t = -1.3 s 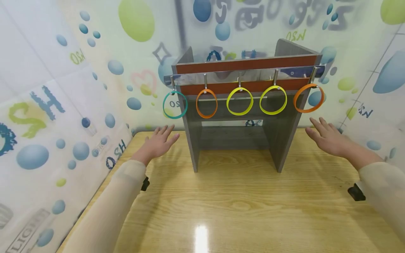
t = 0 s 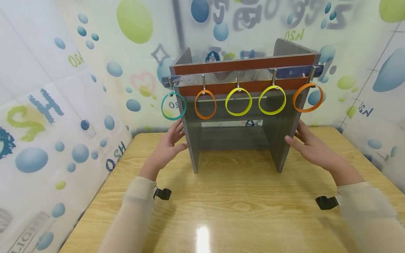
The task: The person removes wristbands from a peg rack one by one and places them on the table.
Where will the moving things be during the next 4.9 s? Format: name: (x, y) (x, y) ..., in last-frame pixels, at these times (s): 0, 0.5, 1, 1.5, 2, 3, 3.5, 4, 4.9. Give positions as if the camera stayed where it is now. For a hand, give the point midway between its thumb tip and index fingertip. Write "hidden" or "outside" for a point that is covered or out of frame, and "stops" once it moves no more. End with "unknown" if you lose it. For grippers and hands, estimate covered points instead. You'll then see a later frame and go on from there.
orange wristband: (308, 98) (308, 98) (308, 98) (308, 98) (308, 98) (306, 99) (304, 95) (300, 98) (288, 124)
right hand: (285, 125) (282, 126) (282, 128) (287, 127) (298, 119) (309, 109) (313, 99) (309, 105) (298, 127)

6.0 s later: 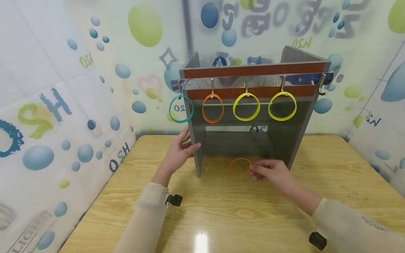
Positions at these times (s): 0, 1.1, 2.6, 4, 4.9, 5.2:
orange wristband: (240, 167) (200, 189) (199, 194) stops
right hand: (247, 168) (204, 189) (202, 197) (278, 124) (282, 116) (286, 111)

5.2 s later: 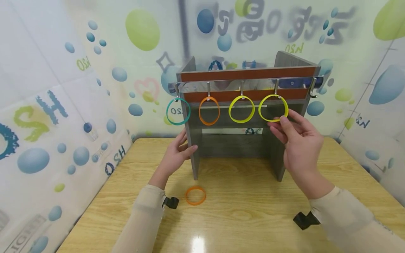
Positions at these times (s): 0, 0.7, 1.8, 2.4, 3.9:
yellow wristband: (273, 108) (257, 116) (232, 163) (234, 182) (215, 196)
right hand: (279, 113) (267, 118) (231, 171) (227, 182) (215, 196)

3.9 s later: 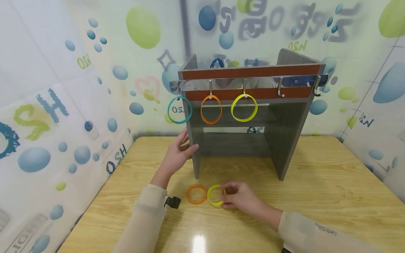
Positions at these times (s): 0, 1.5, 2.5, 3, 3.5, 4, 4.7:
yellow wristband: (244, 108) (244, 108) (245, 108) (244, 108) (244, 107) (239, 119) (232, 153)
right hand: (216, 195) (239, 131) (249, 118) (251, 113) (252, 110) (247, 123) (240, 150)

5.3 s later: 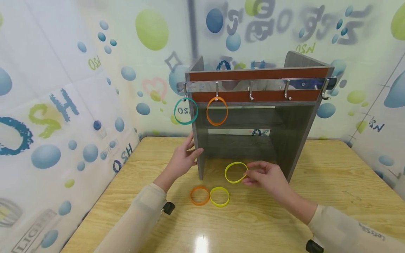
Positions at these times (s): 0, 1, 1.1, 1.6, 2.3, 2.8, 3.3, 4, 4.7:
yellow wristband: (236, 172) (241, 199) (240, 199) (240, 198) (238, 197) (238, 199) stops
right hand: (243, 170) (247, 196) (246, 197) (246, 195) (243, 194) (245, 196) (246, 185) (231, 143) (224, 120)

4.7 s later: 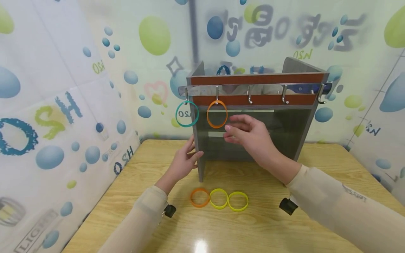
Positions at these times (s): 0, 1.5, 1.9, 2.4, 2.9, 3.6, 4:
orange wristband: (217, 115) (214, 114) (212, 107) (213, 121) (237, 151) (275, 172) (267, 184)
right hand: (224, 123) (220, 118) (219, 113) (220, 128) (242, 158) (282, 180) (275, 189)

